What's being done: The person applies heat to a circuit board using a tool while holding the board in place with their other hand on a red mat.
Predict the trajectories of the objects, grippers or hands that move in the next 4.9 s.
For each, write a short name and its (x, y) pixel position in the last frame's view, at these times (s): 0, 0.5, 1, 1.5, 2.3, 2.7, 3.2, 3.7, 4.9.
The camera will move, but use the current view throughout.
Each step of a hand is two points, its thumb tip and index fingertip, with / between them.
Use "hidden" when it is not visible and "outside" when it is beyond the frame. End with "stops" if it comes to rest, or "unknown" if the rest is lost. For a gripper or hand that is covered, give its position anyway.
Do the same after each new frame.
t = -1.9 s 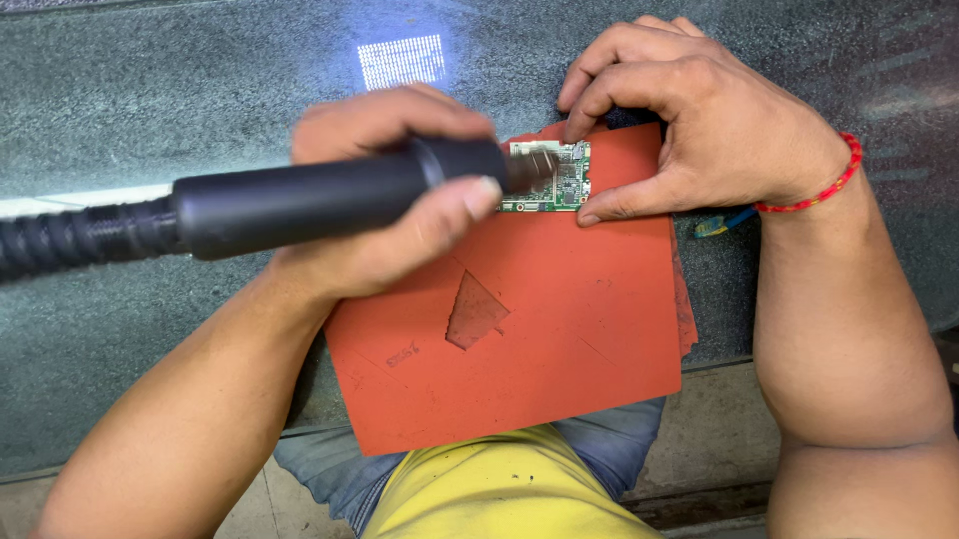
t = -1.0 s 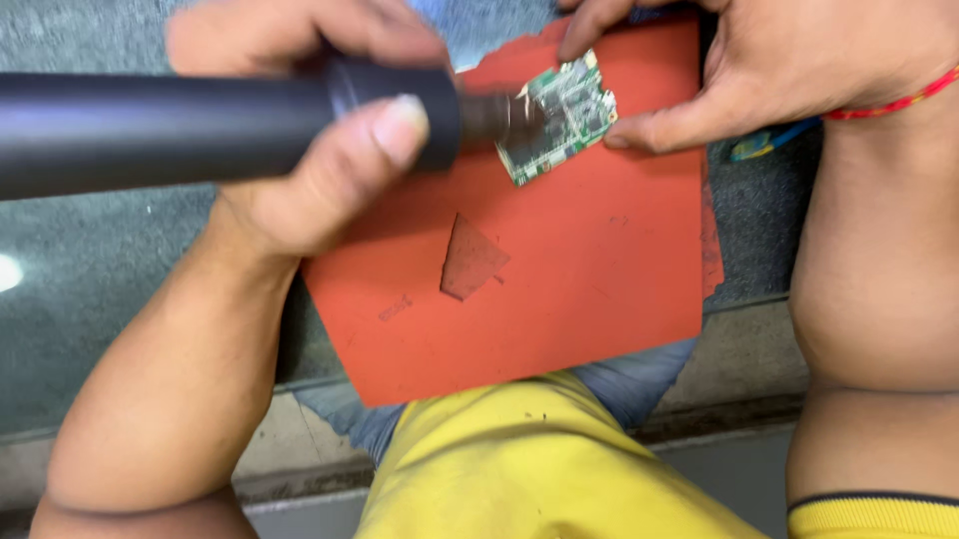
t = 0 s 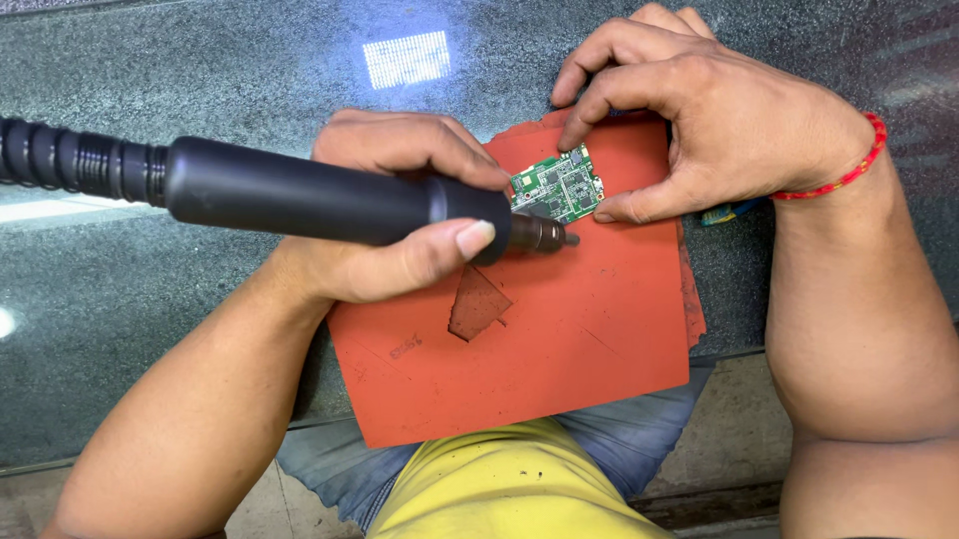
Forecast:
black hot air gun: (352, 204) (320, 185) (329, 182) (341, 195) (322, 192) (294, 164) (286, 156) (285, 163) (319, 129)
small green circuit board: (556, 190) (552, 197) (553, 191) (559, 182) (557, 183) (556, 185) (558, 185) (554, 185) (557, 158)
left hand: (482, 223)/(489, 172) (462, 184)/(462, 138) (459, 172)/(457, 131) (467, 218)/(469, 175) (455, 205)/(458, 162) (427, 143)/(421, 118) (422, 144)/(417, 126) (420, 148)/(413, 124) (428, 114)/(430, 82)
right hand: (614, 217)/(583, 150) (612, 222)/(580, 156) (613, 217)/(582, 148) (615, 217)/(588, 141) (615, 213)/(589, 144) (611, 215)/(585, 146) (612, 210)/(586, 136) (610, 211)/(583, 137) (592, 200)/(566, 115)

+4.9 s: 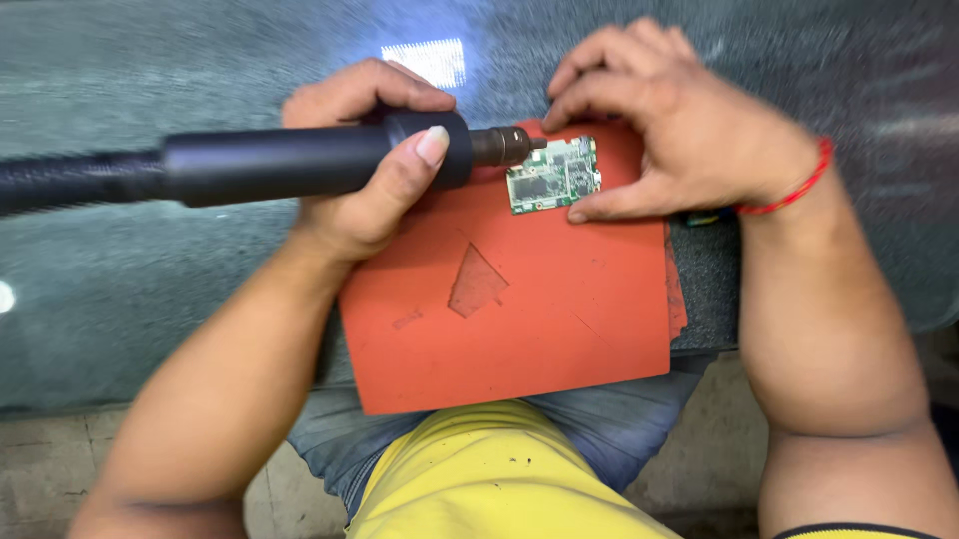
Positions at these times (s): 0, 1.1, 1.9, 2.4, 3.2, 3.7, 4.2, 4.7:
black hot air gun: (330, 159) (381, 208) (376, 197) (363, 189) (366, 207) (371, 204) (369, 204) (348, 224)
small green circuit board: (554, 175) (593, 114) (595, 127) (580, 125) (574, 138) (571, 127) stops
left hand: (431, 147)/(434, 111) (469, 175)/(454, 133) (464, 156)/(442, 111) (454, 152)/(436, 115) (464, 167)/(440, 132) (466, 172)/(442, 127) (459, 158)/(438, 122) (452, 188)/(436, 147)
right hand: (587, 216)/(564, 135) (590, 158)/(589, 75) (591, 171)/(587, 84) (604, 156)/(607, 77) (606, 163)/(600, 77) (589, 172)/(588, 57) (587, 165)/(591, 73) (588, 168)/(593, 75)

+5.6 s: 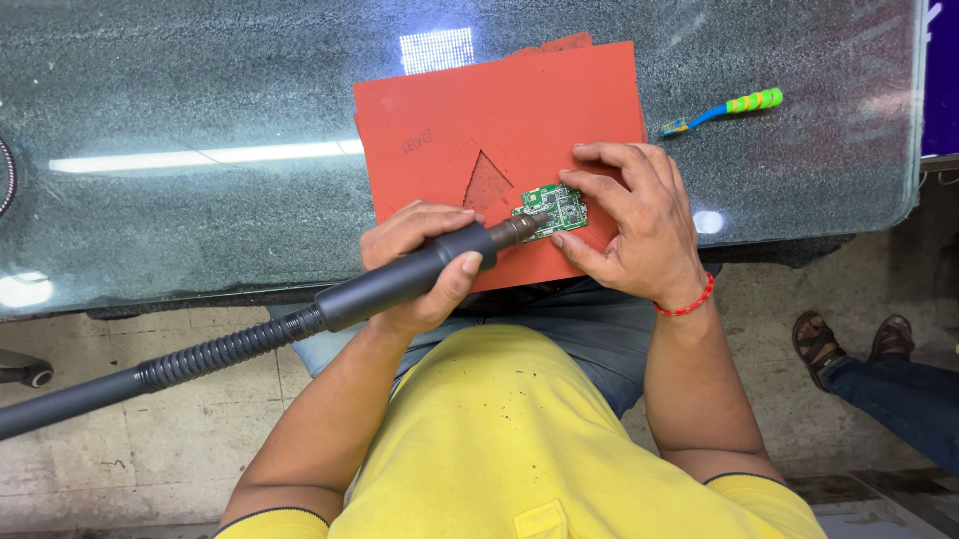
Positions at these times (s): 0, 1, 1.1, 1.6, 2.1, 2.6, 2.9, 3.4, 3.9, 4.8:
black hot air gun: (420, 274) (398, 281) (410, 274) (426, 265) (410, 292) (400, 301) (406, 307) (406, 289) (401, 284) (411, 300)
left hand: (471, 252)/(458, 218) (459, 256)/(447, 226) (463, 250)/(451, 219) (482, 250)/(467, 215) (462, 272)/(449, 229) (466, 289)/(448, 238) (472, 290)/(453, 237) (472, 261)/(448, 226) (459, 252)/(442, 220) (490, 308)/(468, 244)

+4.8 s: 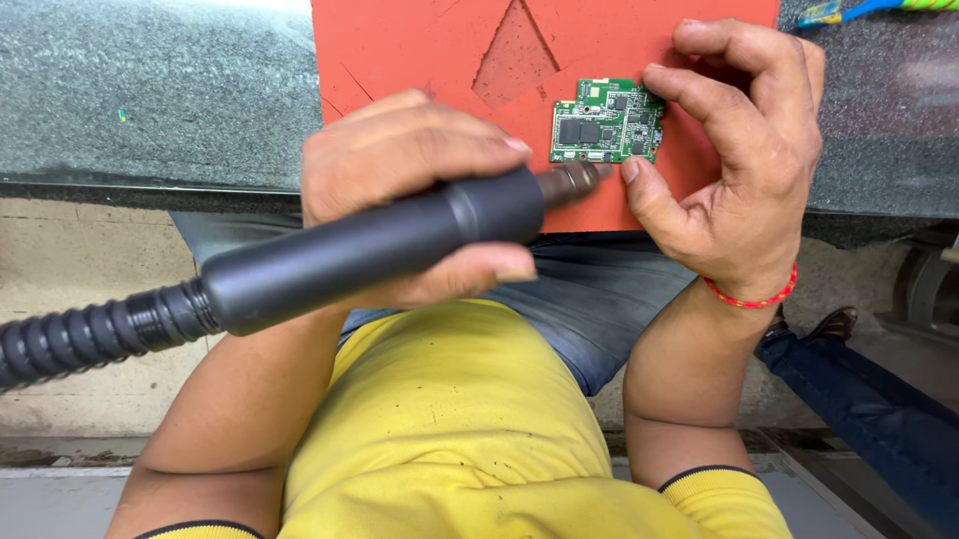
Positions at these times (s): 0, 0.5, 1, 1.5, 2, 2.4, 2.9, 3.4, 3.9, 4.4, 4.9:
black hot air gun: (393, 244) (385, 225) (363, 202) (385, 210) (385, 223) (355, 188) (357, 200) (398, 197) (371, 203) (408, 205) (387, 229)
left hand: (522, 273)/(502, 162) (518, 184)/(466, 99) (499, 185)/(463, 86) (531, 256)/(498, 150) (517, 268)/(500, 158) (503, 184)/(456, 90) (512, 228)/(478, 121) (538, 200)/(488, 107) (524, 224)/(488, 120) (542, 207)/(490, 112) (537, 241)/(494, 140)

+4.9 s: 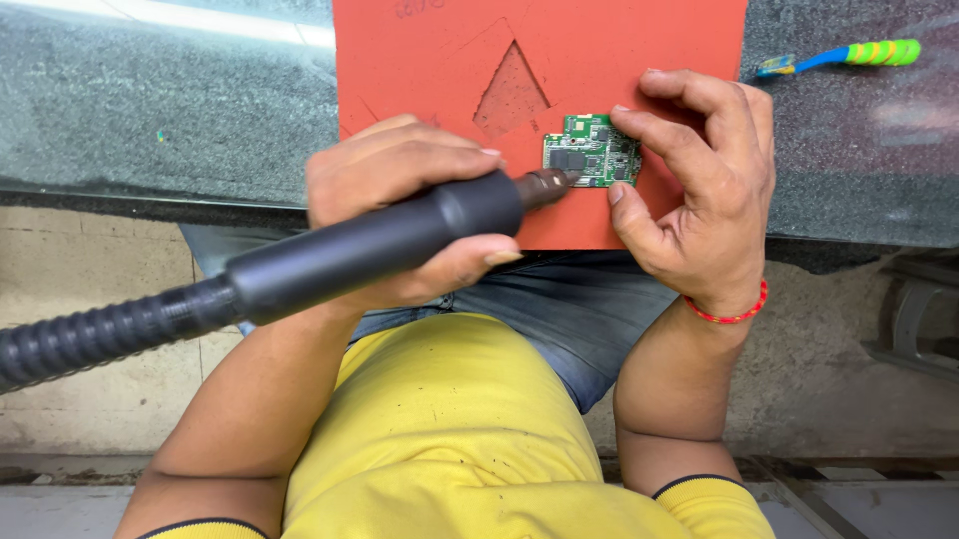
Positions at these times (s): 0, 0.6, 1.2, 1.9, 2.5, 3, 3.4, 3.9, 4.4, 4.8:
black hot air gun: (393, 243) (412, 232) (382, 253) (374, 259) (385, 270) (383, 253) (377, 249) (395, 247) (398, 241) (391, 248)
left hand: (528, 255)/(490, 165) (532, 231)/(486, 147) (514, 255)/(480, 168) (489, 240)/(464, 171) (486, 237)/(464, 170) (491, 236)/(465, 165) (485, 216)/(453, 155) (499, 218)/(465, 152) (507, 210)/(464, 140) (497, 214)/(463, 148)
right hand: (614, 185)/(625, 126) (614, 187)/(624, 126) (611, 188)/(623, 127) (614, 192)/(624, 123) (616, 190)/(625, 121) (613, 190)/(623, 120) (609, 188)/(623, 118) (607, 191)/(619, 121) (595, 189)/(633, 111) (593, 187)/(632, 113)

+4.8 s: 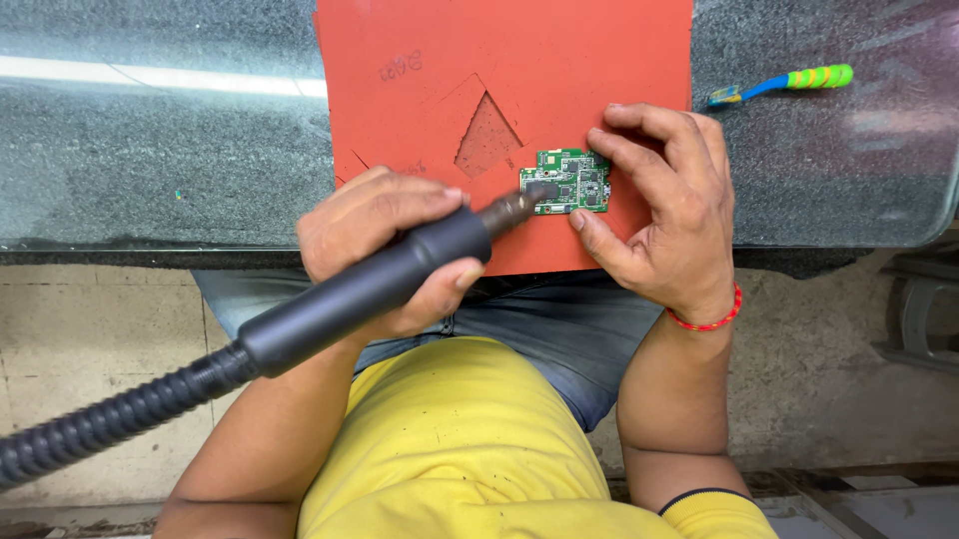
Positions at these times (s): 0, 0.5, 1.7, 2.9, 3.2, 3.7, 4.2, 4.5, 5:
black hot air gun: (384, 281) (374, 280) (386, 274) (370, 264) (371, 266) (374, 278) (380, 285) (386, 278) (390, 274)
left hand: (477, 246)/(444, 189) (481, 267)/(451, 210) (494, 275)/(459, 208) (464, 244)/(436, 178) (458, 242)/(433, 177) (485, 286)/(459, 217) (480, 275)/(454, 204) (487, 267)/(455, 201) (486, 254)/(456, 189)

